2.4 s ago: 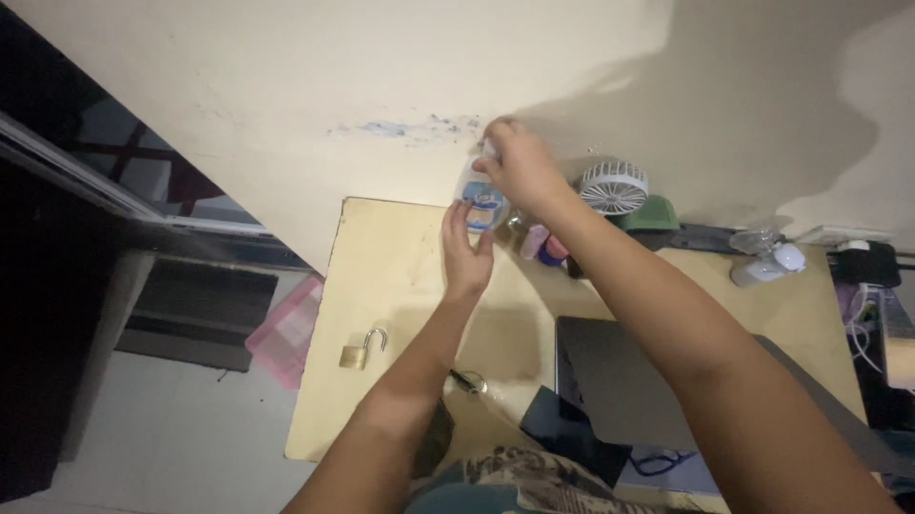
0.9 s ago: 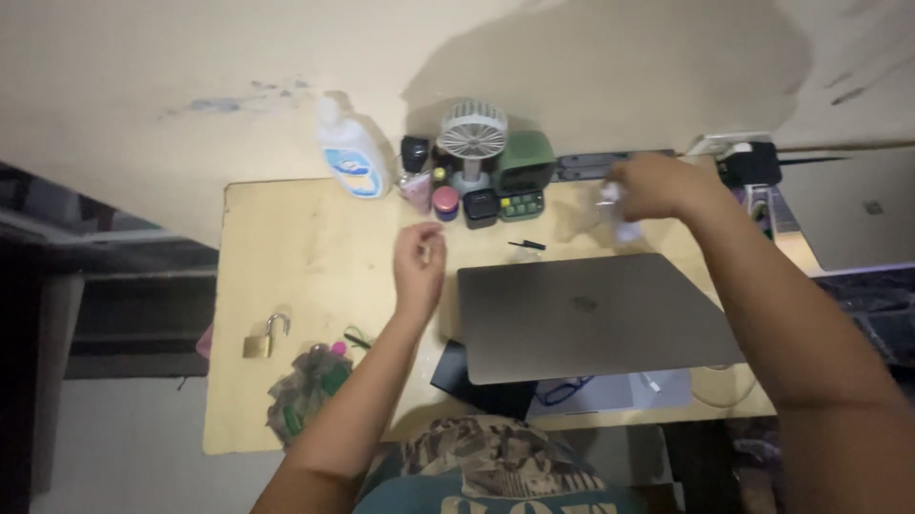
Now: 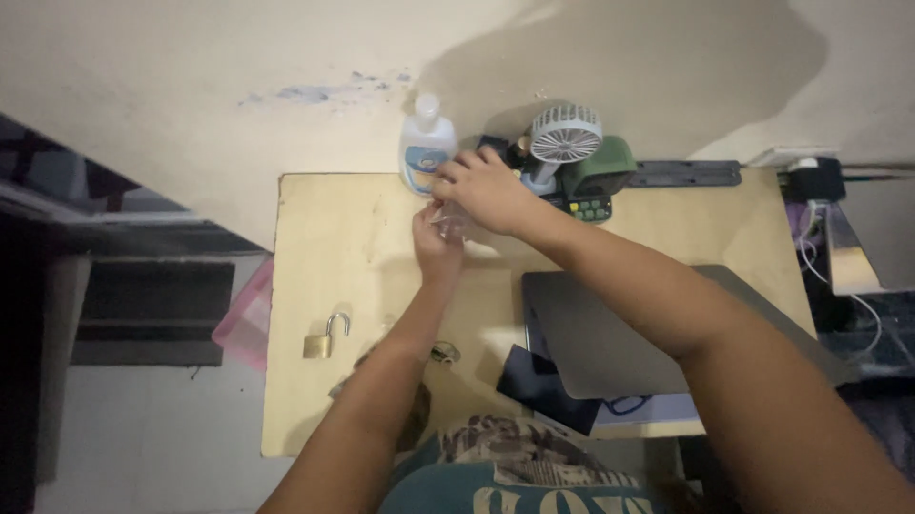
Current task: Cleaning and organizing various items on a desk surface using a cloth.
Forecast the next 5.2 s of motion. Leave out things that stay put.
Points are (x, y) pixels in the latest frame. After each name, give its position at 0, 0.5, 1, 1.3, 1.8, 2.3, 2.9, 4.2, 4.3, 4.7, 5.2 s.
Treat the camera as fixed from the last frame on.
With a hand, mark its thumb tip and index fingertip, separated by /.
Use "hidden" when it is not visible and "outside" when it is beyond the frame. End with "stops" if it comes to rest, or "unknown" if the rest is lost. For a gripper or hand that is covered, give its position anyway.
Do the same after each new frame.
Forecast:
small clear bottle with white cap: (452, 218) (454, 209) (465, 180) stops
left hand: (452, 223)/(439, 200) (445, 218)/(437, 190) (414, 254)/(406, 232) (377, 321)/(374, 301) (412, 339)/(409, 309) (425, 328)/(427, 306) (474, 302)/(475, 280) (443, 298)/(440, 285) (434, 298)/(432, 284) (421, 310)/(422, 293) (446, 324)/(461, 306)
right hand: (455, 203)/(440, 193) (475, 207)/(450, 186) (521, 354)/(501, 334) (459, 392)/(450, 377) (459, 321)/(456, 302) (482, 307)/(485, 304) (512, 316)/(515, 306) (561, 187)/(567, 182) (555, 205)/(563, 200) (475, 329)/(475, 322) (468, 325)/(469, 310)

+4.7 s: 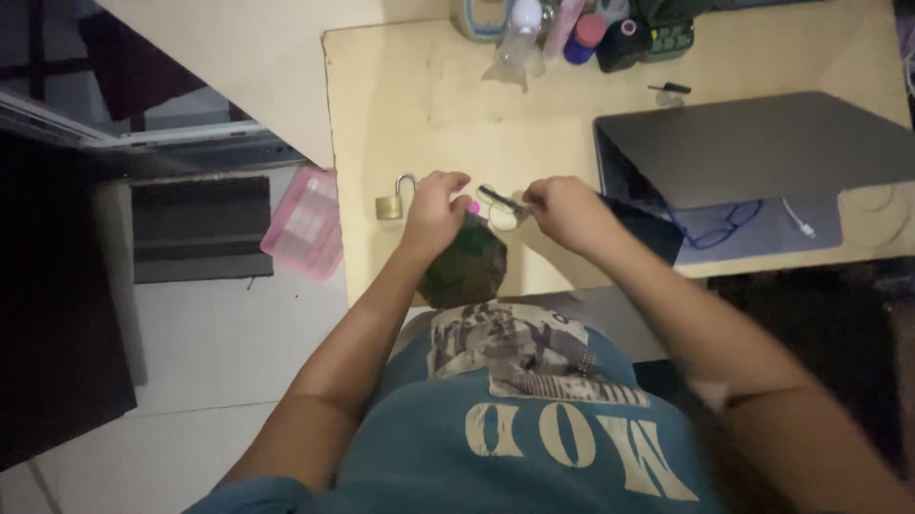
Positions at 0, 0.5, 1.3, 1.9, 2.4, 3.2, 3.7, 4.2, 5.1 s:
black pen cap: (671, 89) (671, 89) (671, 89) (671, 89) (671, 89) (641, 74) (602, 72) stops
left hand: (465, 199)/(465, 180) (493, 213)/(508, 191) (478, 215)/(493, 202) (523, 179)/(528, 161) (649, 93)/(659, 80) (605, 94)/(606, 88) (615, 99)/(628, 91) (645, 104)/(640, 81) (526, 107)/(530, 109)
right hand: (529, 210)/(527, 205) (515, 214)/(515, 199) (514, 242)/(514, 233) (575, 251)/(579, 238) (751, 75)/(746, 86) (693, 96)/(666, 95) (672, 100)/(655, 91) (654, 99)/(655, 80) (604, 112)/(578, 93)

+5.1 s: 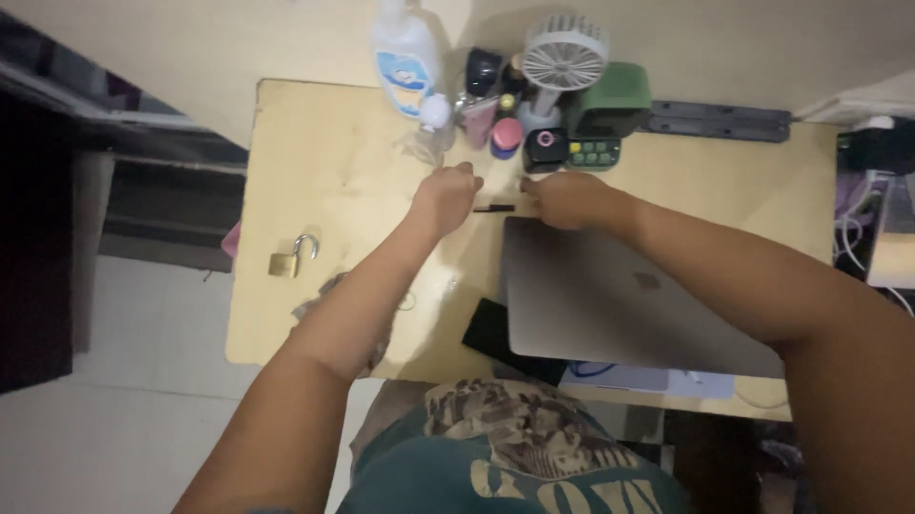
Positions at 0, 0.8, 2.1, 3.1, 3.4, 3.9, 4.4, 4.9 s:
left hand: (466, 191)/(472, 193) (364, 191)/(367, 185) (307, 183)/(310, 181) (488, 209)/(508, 206) (503, 200)/(509, 165) (481, 201)/(492, 194) (457, 206)/(465, 199) (420, 189)/(424, 178)
right hand: (541, 208)/(524, 183) (403, 215)/(393, 177) (280, 205)/(277, 198) (483, 227)/(481, 205) (508, 206)/(510, 196) (556, 94)/(558, 86) (556, 86)/(563, 74) (548, 158)/(559, 150)

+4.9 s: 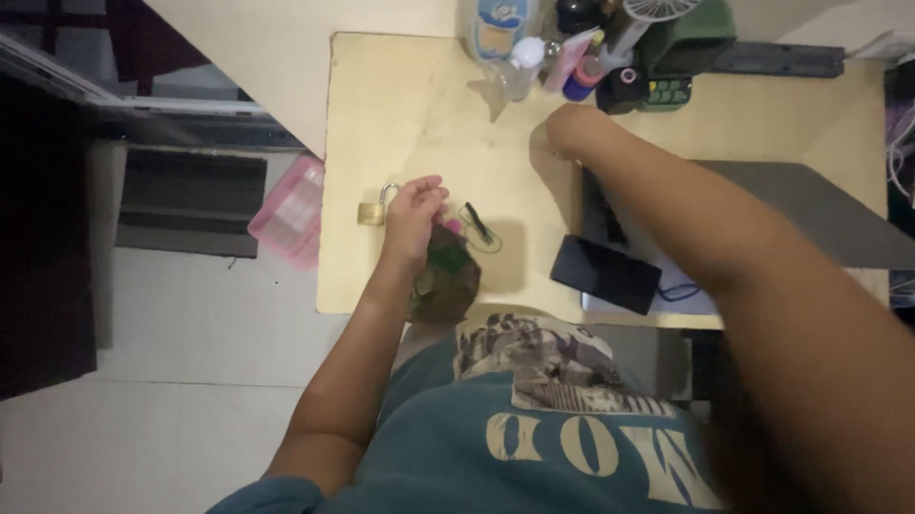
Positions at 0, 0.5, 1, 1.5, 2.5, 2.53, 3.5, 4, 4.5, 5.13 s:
camouflage cloth: (445, 277) (445, 277) (445, 277) (445, 277) (445, 277) (445, 277) (445, 277) (445, 277) (445, 277) (469, 299)
black pen cap: (540, 184) (515, 203) (488, 225) (525, 241) hidden hidden hidden hidden (540, 253) (461, 263)
black hair clip with green elastic: (479, 224) (479, 224) (479, 224) (479, 224) (479, 224) (479, 224) (479, 224) (479, 224) (479, 224) (506, 243)
blue-framed eyeglasses: (679, 291) (679, 291) (679, 291) (679, 291) (727, 297) (722, 294) (741, 317) (706, 304) (696, 304) (727, 310)
left hand: (437, 192)/(439, 181) (409, 203)/(409, 191) (475, 242)/(478, 218) (517, 244)/(527, 234) (601, 245)/(583, 243) (605, 251)/(588, 249) (624, 249)/(629, 214) (628, 248)/(649, 218) (536, 278)/(534, 250) (452, 287)/(454, 267)
right hand: (558, 154)/(567, 145) (541, 151)/(548, 152) (487, 236)/(491, 224) (593, 269)/(590, 263) (726, 254)/(721, 257) (724, 253)/(721, 255) (740, 292)/(731, 284) (718, 257)/(722, 251) (707, 258)/(720, 237) (510, 250)/(512, 223)

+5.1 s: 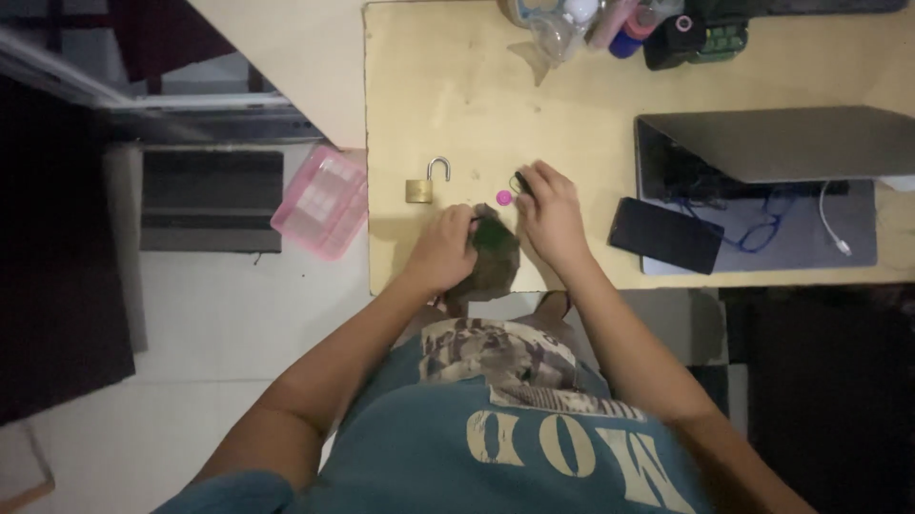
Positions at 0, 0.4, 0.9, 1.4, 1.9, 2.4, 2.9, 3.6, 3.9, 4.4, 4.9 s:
brass padlock: (420, 188) (420, 188) (420, 188) (420, 188) (440, 173) (460, 158) (465, 161) (472, 100) (485, 7) outside outside
camouflage cloth: (486, 254) (436, 239) (401, 224) (424, 236) (363, 209) (422, 214) stops
black pen cap: (476, 218) hidden hidden hidden hidden hidden hidden (450, 94) (474, 2) (451, 50) (405, 170)
black hair clip with green elastic: (520, 184) (537, 224) (501, 217) stops
left hand: (469, 244)/(469, 222) (438, 223)/(427, 204) (376, 204)/(372, 184) (419, 216)/(413, 198) (349, 196)/(358, 164) (452, 180)/(432, 165) (458, 155)/(458, 163) (481, 102)/(457, 110) (495, 21)/(479, 10) (459, 53)/(451, 50) (430, 168)/(415, 182)
right hand: (526, 200)/(525, 172) (492, 245)/(488, 219) (468, 195)/(463, 187) (477, 229)/(469, 222) (433, 212)/(421, 184) (462, 178)/(473, 145) (491, 153)/(482, 137) (496, 144)/(511, 102) (507, 162)/(511, 141) (515, 171)/(513, 161) (468, 185)/(470, 176)

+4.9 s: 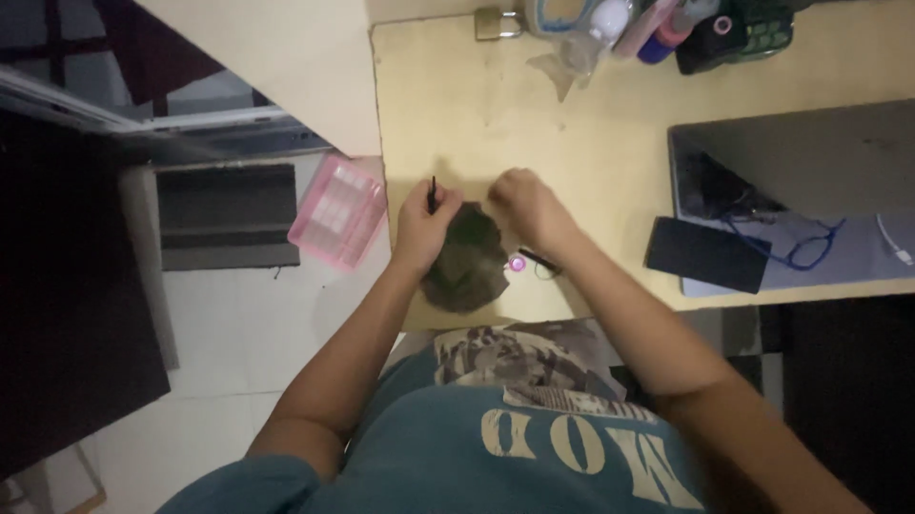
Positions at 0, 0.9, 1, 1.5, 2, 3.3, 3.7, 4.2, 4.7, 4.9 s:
black pen cap: (432, 194) (488, 197) (494, 191) (507, 196) (494, 193) hidden hidden hidden hidden hidden
black hair clip with green elastic: (539, 261) (533, 247) (530, 247) (535, 242) (493, 236) (468, 243) (472, 251) (486, 273) (488, 271) (490, 265)
small round magenta piece: (516, 264) (516, 264) (516, 264) (516, 264) hidden (519, 254) (525, 253) (493, 252) (490, 245) hidden
left hand: (457, 191)/(442, 205) (494, 203)/(491, 197) (496, 198)/(495, 190) (504, 202)/(508, 179) (482, 194)/(539, 194) (461, 191)/(470, 213) (472, 202)/(482, 219) (495, 215)/(495, 231) (492, 210)/(503, 222) (484, 202)/(500, 217)
right hand: (495, 206)/(496, 197) (547, 241)/(558, 217) (547, 239)/(554, 217) (545, 242)/(548, 230) (492, 244)/(504, 248) (514, 233)/(512, 224) (525, 254)/(526, 240) (501, 249)/(504, 227) (550, 220)/(551, 216) (499, 242)/(501, 237)

